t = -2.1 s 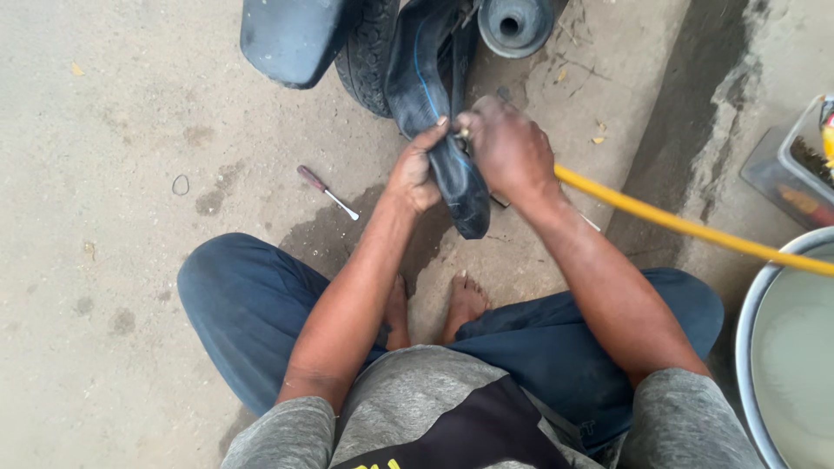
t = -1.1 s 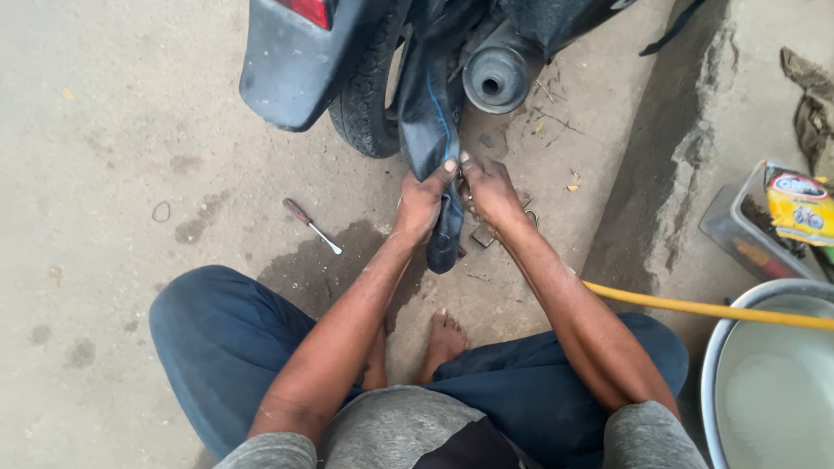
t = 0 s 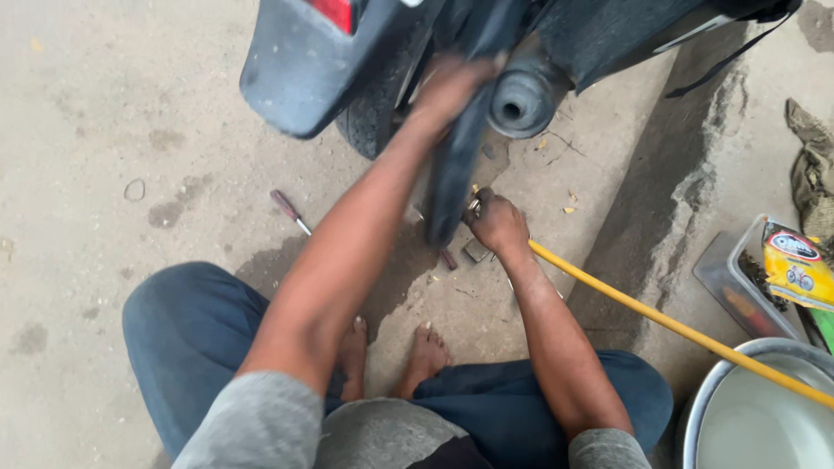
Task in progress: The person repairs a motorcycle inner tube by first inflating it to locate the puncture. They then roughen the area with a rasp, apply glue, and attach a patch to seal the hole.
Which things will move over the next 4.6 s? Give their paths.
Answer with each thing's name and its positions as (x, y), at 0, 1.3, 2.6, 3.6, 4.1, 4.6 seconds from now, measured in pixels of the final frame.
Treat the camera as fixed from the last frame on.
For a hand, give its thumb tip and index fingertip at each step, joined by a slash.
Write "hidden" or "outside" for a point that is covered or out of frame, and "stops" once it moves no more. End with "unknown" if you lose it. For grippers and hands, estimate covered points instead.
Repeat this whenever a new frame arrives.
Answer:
black inner tube with blue stripe: (463, 137) (434, 168) (440, 175) (439, 196) (430, 202) (441, 192)
yellow air hose: (671, 323) (697, 342) (708, 336) (693, 344) (672, 319) (699, 320)
left hand: (506, 56)/(490, 76) (429, 179)/(439, 178) (437, 186)/(440, 170) (436, 189)/(444, 170) (422, 198)/(424, 167) (451, 272)/(439, 227)
right hand: (466, 213)/(479, 198) (459, 182)/(466, 157) (464, 188)/(466, 163) (467, 190)/(462, 167) (503, 198)/(501, 188) (494, 259)/(446, 253)

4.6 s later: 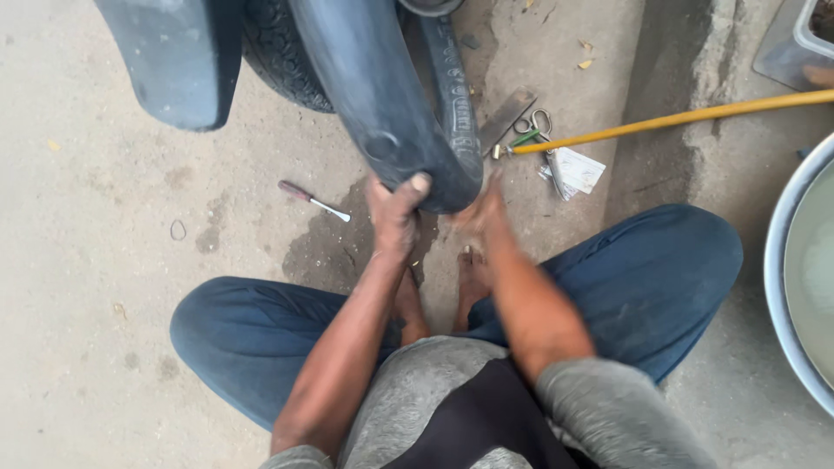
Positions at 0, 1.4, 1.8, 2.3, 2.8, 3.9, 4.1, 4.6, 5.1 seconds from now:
black inner tube with blue stripe: (384, 104) (463, 101) (459, 83) (478, 69) (477, 70) (495, 57) (490, 61) (485, 57) (481, 69)
left hand: (424, 183)/(407, 142) (453, 221)/(443, 170) (437, 211)/(434, 159) (472, 192)/(458, 122) (483, 145)/(454, 85) (500, 126)/(465, 64) (495, 127)/(465, 62) (492, 127)/(466, 63) (474, 140)/(442, 76)
right hand: (498, 152)/(450, 167) (545, 90)/(525, 34) (501, 83)/(498, 57) (522, 29)/(500, 6) (517, 73)/(500, 51) (547, 43)/(510, 29) (534, 43)/(497, 35) (524, 43)/(492, 37) (530, 54)/(491, 44)

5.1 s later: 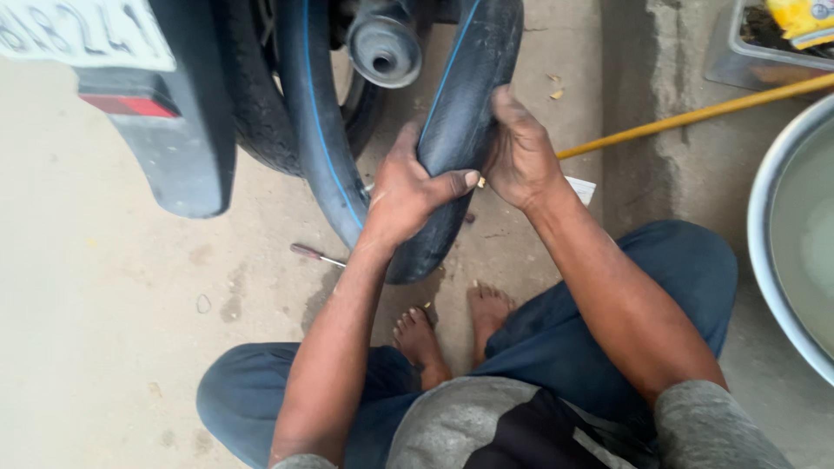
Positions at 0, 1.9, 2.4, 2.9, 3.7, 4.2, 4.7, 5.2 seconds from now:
black inner tube with blue stripe: (459, 117) (317, 217) (319, 220) (349, 130) (362, 75) (400, 107) (420, 162) (428, 169)
reddish sandpaper strip: hidden (471, 150) (471, 150) (471, 150) (454, 148) (502, 119) (613, 53) (448, 147)
left hand: (462, 183)/(424, 129) (351, 150)/(351, 95) (359, 144)/(341, 119) (365, 152)/(366, 61) (345, 149)/(329, 37) (385, 183)/(366, 82) (410, 228)/(385, 151) (422, 233)/(413, 164)

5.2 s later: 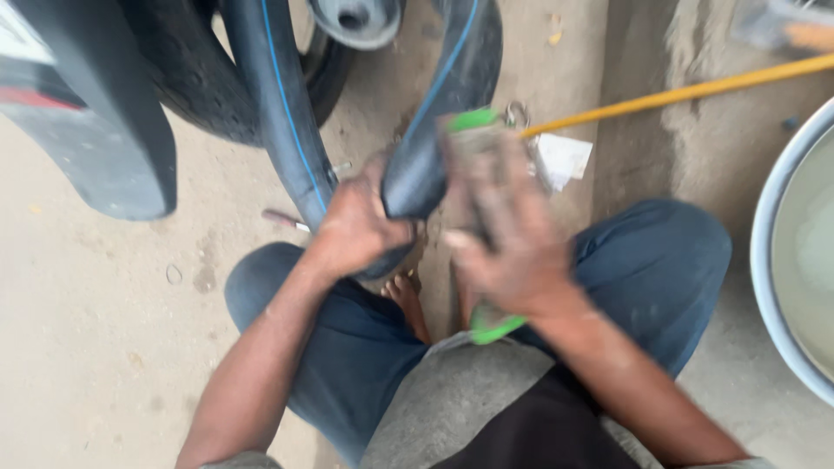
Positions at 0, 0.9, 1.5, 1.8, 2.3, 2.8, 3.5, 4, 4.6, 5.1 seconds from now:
black inner tube with blue stripe: (420, 156) (404, 161) (401, 149) (415, 152) (418, 182) (434, 166) (414, 112) (426, 149) (457, 138) (461, 104)
green sanding block: (485, 224) (471, 97) (464, 221) (518, 176) (464, 139) (477, 170) (493, 204) (475, 133) (561, 120) (483, 231)
reddish sandpaper strip: (452, 176) (427, 180) (415, 182) hidden hidden hidden (465, 199) (447, 144) (519, 145) (429, 201)
left hand: (415, 227)/(402, 149) (403, 233)/(389, 154) (401, 231)/(383, 145) (411, 236)/(396, 155) (419, 240)/(404, 160) (414, 243)/(400, 161) (420, 201)/(372, 135) (440, 209)/(427, 150) (447, 207)/(424, 151) (447, 211)/(424, 159)
right hand: (445, 214)/(479, 131) (485, 113)/(488, 67) (466, 72)/(475, 21) (509, 58)/(522, 22) (453, 129)/(461, 94) unknown

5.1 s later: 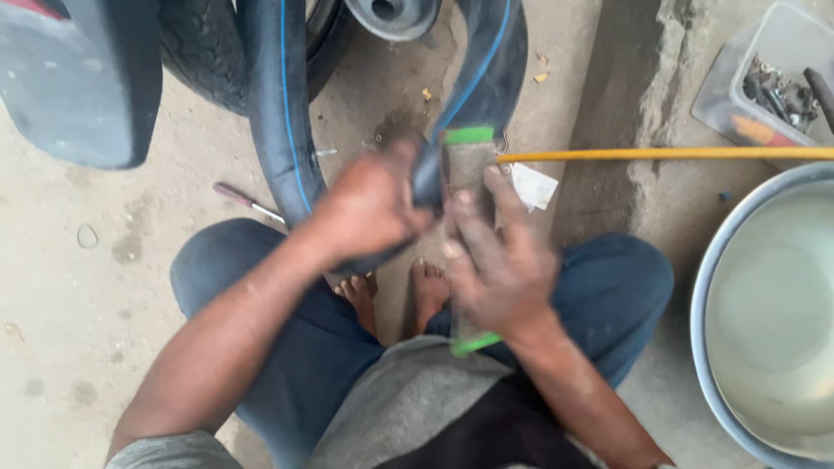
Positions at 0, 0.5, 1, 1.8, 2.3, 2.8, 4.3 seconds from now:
black inner tube with blue stripe: (463, 111) (451, 160) (460, 147) (445, 120) (469, 130) (448, 129) (450, 127)
green sanding block: (472, 237) (492, 147) (529, 109) (523, 53) (588, 54) (498, 196) hidden
left hand: (430, 212)/(415, 157) (438, 222)/(427, 160) (435, 212)/(426, 148) (431, 204)/(421, 135) (441, 203)/(431, 146) (436, 204)/(428, 144) (430, 209)/(421, 133)
right hand: (488, 172)/(508, 129) (496, 101)/(509, 93) (550, 75)/(572, 61) (510, 41)/outside (564, 42)/(591, 4) (517, 120)/(528, 75) unknown

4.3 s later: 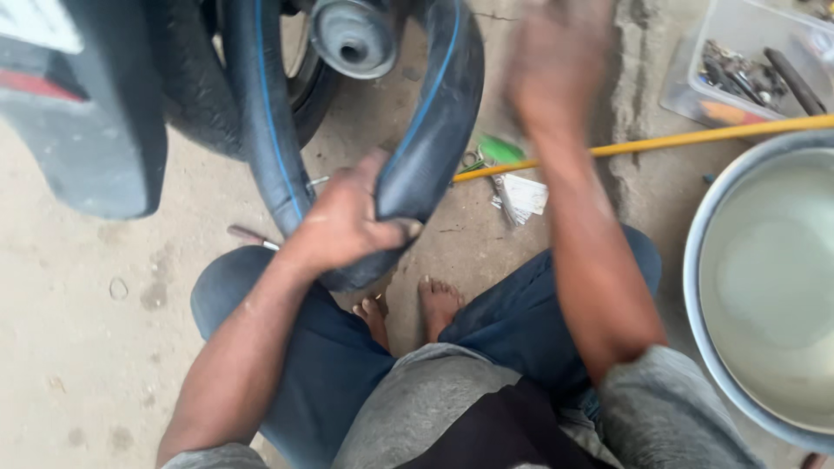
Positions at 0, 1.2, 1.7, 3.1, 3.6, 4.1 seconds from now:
black inner tube with blue stripe: (424, 150) (392, 152) (398, 161) (425, 185) (444, 185) (438, 171)
green sanding block: hidden (395, 255) (457, 242) (471, 171) (488, 137) (519, 147)
reddish sandpaper strip: hidden (388, 286) (426, 218) hidden hidden hidden
left hand: (414, 227)/(399, 159) (388, 225)/(373, 160) (398, 229)/(391, 156) (422, 244)/(415, 187) (432, 247)/(423, 179) (420, 236)/(411, 181)

